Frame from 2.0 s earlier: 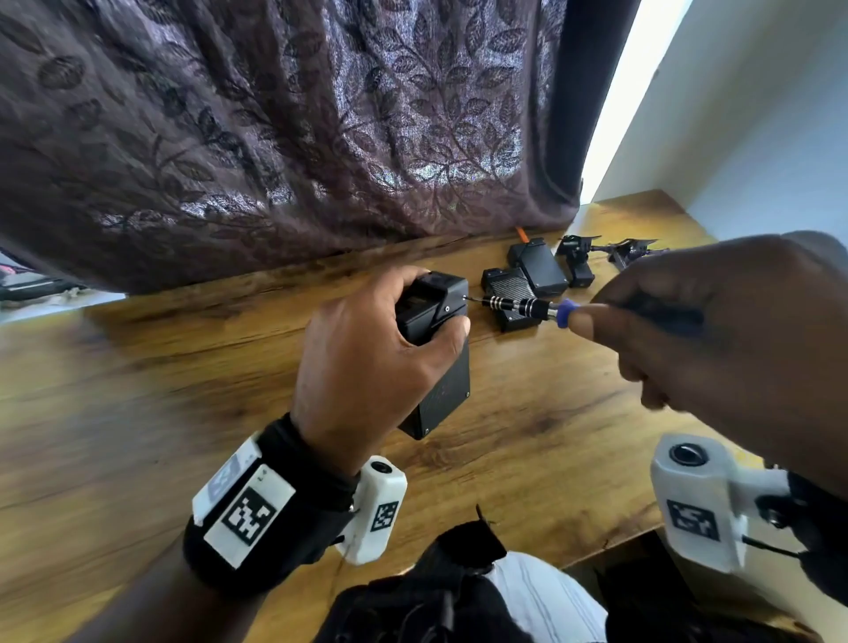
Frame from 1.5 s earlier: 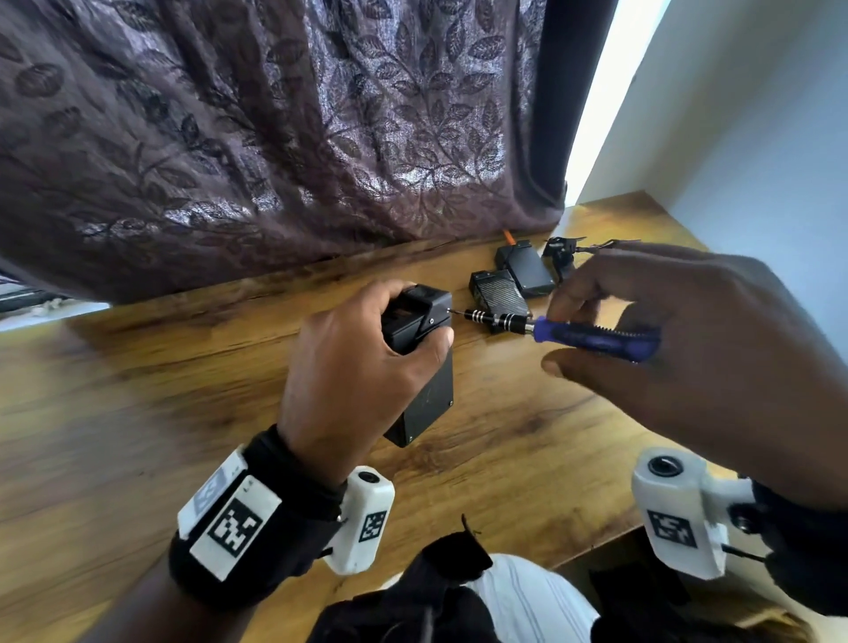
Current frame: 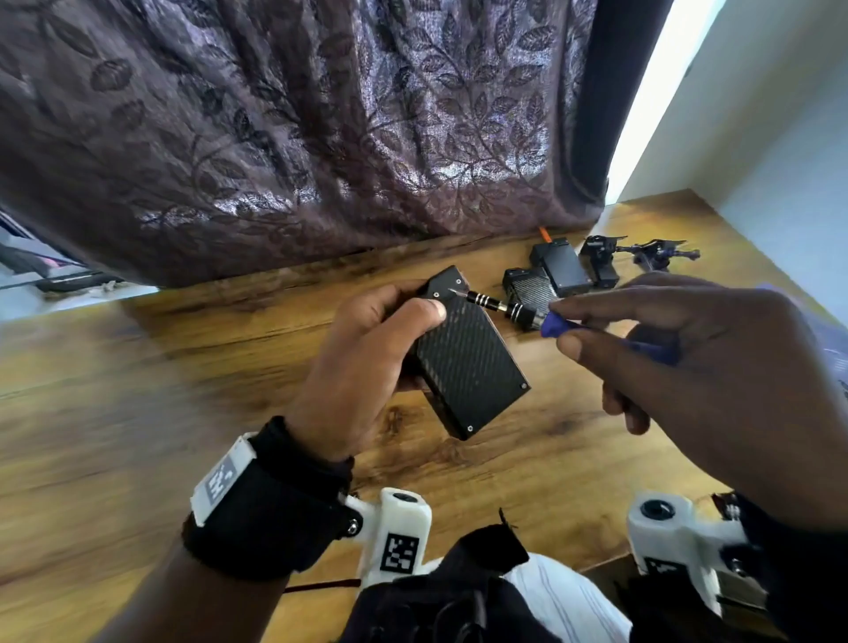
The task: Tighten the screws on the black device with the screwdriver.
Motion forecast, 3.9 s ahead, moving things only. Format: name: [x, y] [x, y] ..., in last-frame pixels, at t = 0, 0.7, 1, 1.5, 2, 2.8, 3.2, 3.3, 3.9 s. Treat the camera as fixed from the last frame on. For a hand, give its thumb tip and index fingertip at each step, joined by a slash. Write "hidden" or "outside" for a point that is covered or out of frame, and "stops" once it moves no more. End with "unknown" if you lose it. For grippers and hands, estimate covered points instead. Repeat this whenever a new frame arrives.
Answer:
black carbon-pattern box device: [464, 354] [448, 347] [443, 343] [448, 336] [453, 336] [444, 332] [429, 328] [448, 324] [435, 284]
blue-handled precision screwdriver: [562, 326] [568, 329] [568, 326] [575, 328] [582, 321] [561, 327] [573, 264] [580, 253] [554, 243]
left hand: [438, 308]/[461, 315] [460, 308]/[452, 276] [461, 312]/[446, 266] [469, 307]/[451, 261] [473, 306]/[452, 259] [464, 310]/[445, 266] [412, 269]/[423, 278] [419, 257]/[435, 277] [464, 297]/[456, 276]
right hand: [572, 346]/[543, 312] [582, 360]/[589, 327] [546, 346]/[574, 343] [557, 366]/[585, 328] [575, 323]/[599, 353] [553, 345]/[573, 358] [546, 313]/[575, 318] [522, 316]/[563, 321] [494, 288]/[537, 293]

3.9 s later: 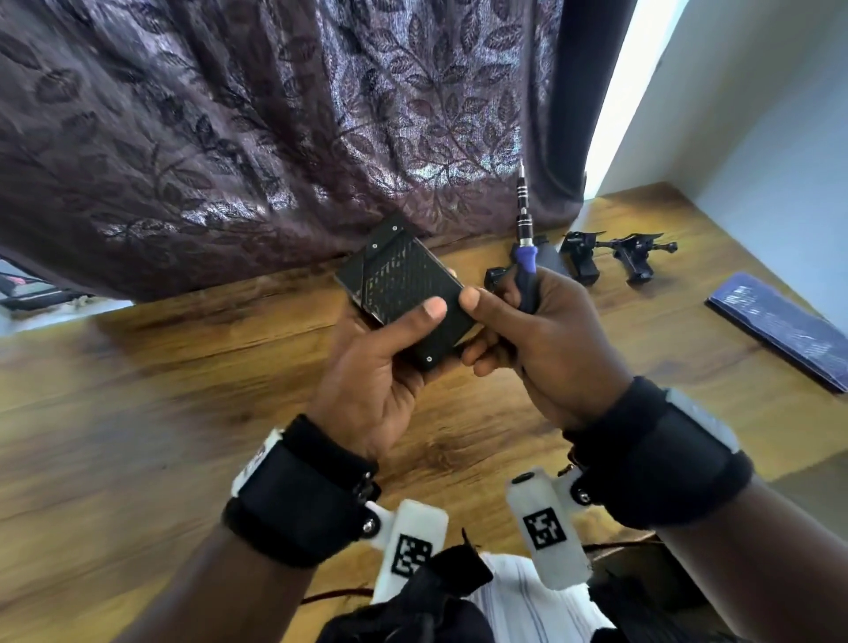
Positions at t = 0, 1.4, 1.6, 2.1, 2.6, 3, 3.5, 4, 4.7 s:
black carbon-pattern box device: [408, 292] [339, 245] [338, 247] [343, 250] [352, 239] [369, 243] [358, 219] [366, 225] [372, 250]
blue-handled precision screwdriver: [526, 247] [531, 329] [531, 331] [532, 337] [547, 325] [554, 324] [541, 327] [541, 328] [539, 335]
left hand: [438, 305]/[432, 281] [409, 294]/[352, 250] [410, 299]/[353, 251] [416, 301]/[344, 244] [387, 265]/[342, 228] [399, 261]/[360, 236] [384, 247]/[342, 204] [394, 254]/[351, 219] [399, 273]/[350, 232]
right hand: [468, 294]/[511, 298] [564, 353]/[533, 311] [569, 353]/[534, 313] [564, 355]/[534, 315] [606, 499]/[614, 430] [566, 303]/[594, 344] [510, 356]/[549, 339] [524, 364]/[558, 321] [539, 315]/[561, 369]

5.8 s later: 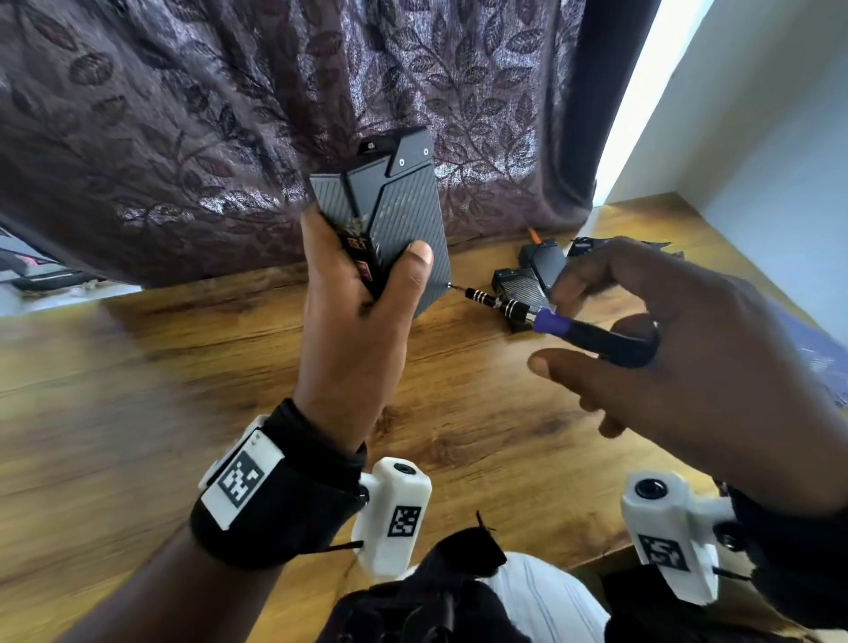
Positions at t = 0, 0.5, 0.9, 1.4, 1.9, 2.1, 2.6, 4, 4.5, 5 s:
black carbon-pattern box device: [386, 223] [387, 225] [381, 216] [377, 237] [364, 236] [373, 240] [377, 259] [363, 225] [361, 234] [359, 246]
blue-handled precision screwdriver: [551, 322] [550, 321] [549, 316] [538, 319] [538, 322] [542, 326] [529, 338] [519, 315] [513, 316] [502, 316]
left hand: [413, 246]/[369, 208] [417, 246]/[371, 211] [411, 241]/[372, 210] [404, 251]/[372, 210] [403, 254]/[394, 244] [409, 257]/[403, 250] [415, 274]/[407, 265] [404, 242]/[400, 239] [394, 260]/[409, 247] [396, 268]/[396, 255]
right hand: [530, 356]/[552, 321] [532, 350]/[552, 318] [532, 358]/[550, 310] [570, 355]/[535, 308] [561, 335]/[512, 300] [571, 346]/[537, 328] [565, 366]/[534, 333] [512, 356]/[533, 328] [522, 323]/[529, 326] [498, 333]/[515, 337]

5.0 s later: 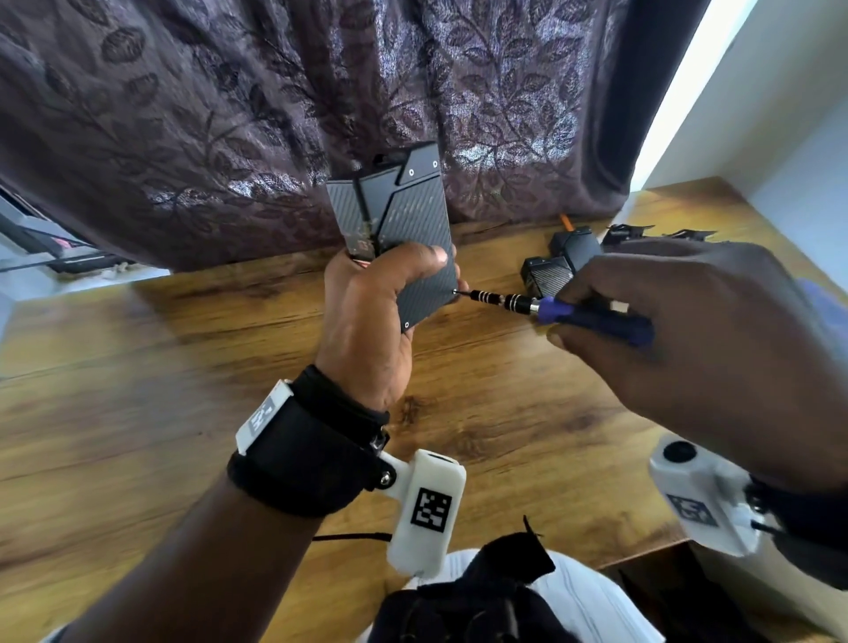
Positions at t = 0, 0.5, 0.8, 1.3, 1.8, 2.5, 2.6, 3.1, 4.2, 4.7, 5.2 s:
black carbon-pattern box device: [396, 232] [402, 218] [404, 216] [414, 228] [404, 224] [402, 237] [400, 239] [407, 238] [396, 229] [419, 239] [392, 229]
blue-handled precision screwdriver: [553, 310] [553, 308] [558, 307] [568, 315] [556, 316] [563, 308] [559, 308] [580, 310] [557, 326] [488, 346] [532, 297]
left hand: [436, 256]/[432, 242] [445, 250]/[439, 232] [445, 246]/[442, 227] [453, 264]/[455, 241] [446, 259]/[445, 238] [442, 255]/[431, 241] [441, 251]/[428, 240] [448, 253]/[440, 239] [419, 266]/[446, 233] [423, 272]/[461, 250] [416, 247]/[407, 223]
right hand: [549, 329]/[566, 333] [563, 340]/[567, 308] [551, 305]/[597, 341] [552, 334]/[597, 332] [532, 358]/[582, 328] [619, 336]/[590, 315] [629, 336]/[585, 317] [601, 332]/[570, 309] [562, 351]/[536, 278] [521, 366]/[480, 293] [551, 330]/[540, 280]

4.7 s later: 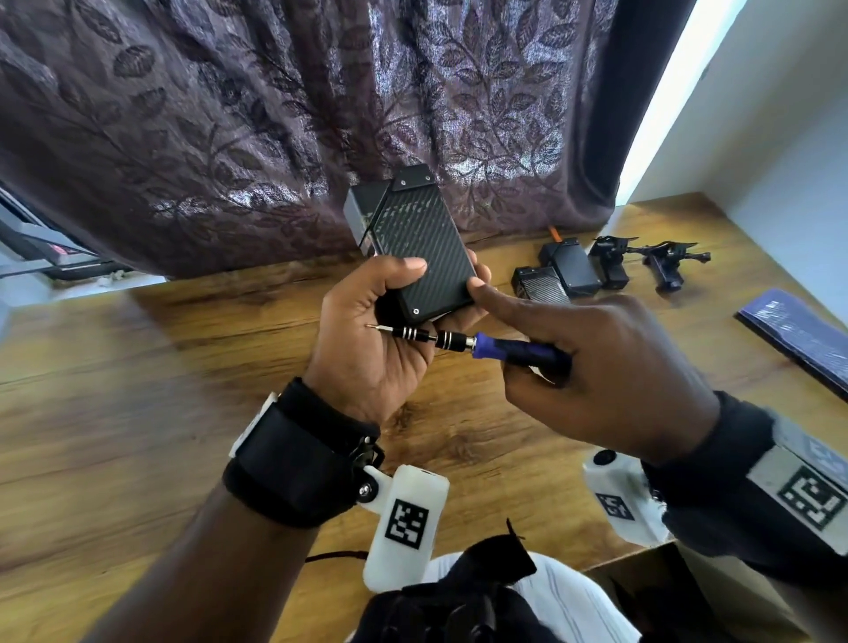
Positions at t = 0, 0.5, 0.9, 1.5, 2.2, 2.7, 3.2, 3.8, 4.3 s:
black carbon-pattern box device: [412, 245] [387, 235] [371, 239] [376, 248] [395, 255] hidden hidden hidden hidden
blue-handled precision screwdriver: [477, 345] [517, 297] [511, 316] [515, 331] [521, 336] hidden hidden hidden hidden
left hand: [416, 275]/[452, 256] [410, 251]/[401, 230] [391, 254]/[389, 234] [398, 264]/[394, 245] [385, 225]/[418, 237] unknown
right hand: [507, 362]/[469, 294] [534, 328]/[524, 281] [542, 334]/[521, 291] [544, 347]/[521, 301] [544, 367]/[522, 323] unknown

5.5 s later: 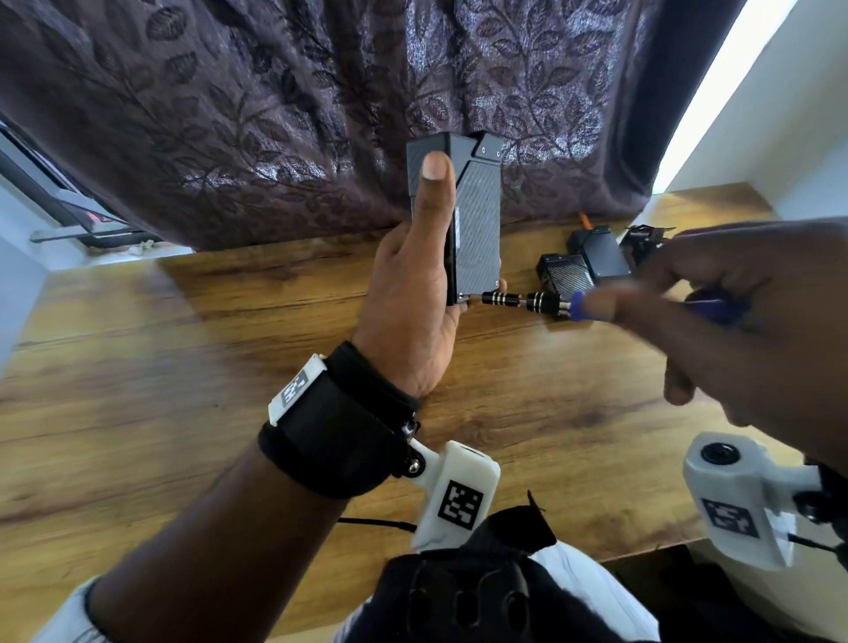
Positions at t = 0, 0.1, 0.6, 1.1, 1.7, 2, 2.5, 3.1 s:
black carbon-pattern box device: hidden hidden [452, 214] [456, 216] [456, 218] [466, 223] [470, 220] [466, 216]
blue-handled precision screwdriver: hidden hidden [575, 316] [576, 318] [579, 317] [584, 320] [595, 316] [583, 318]

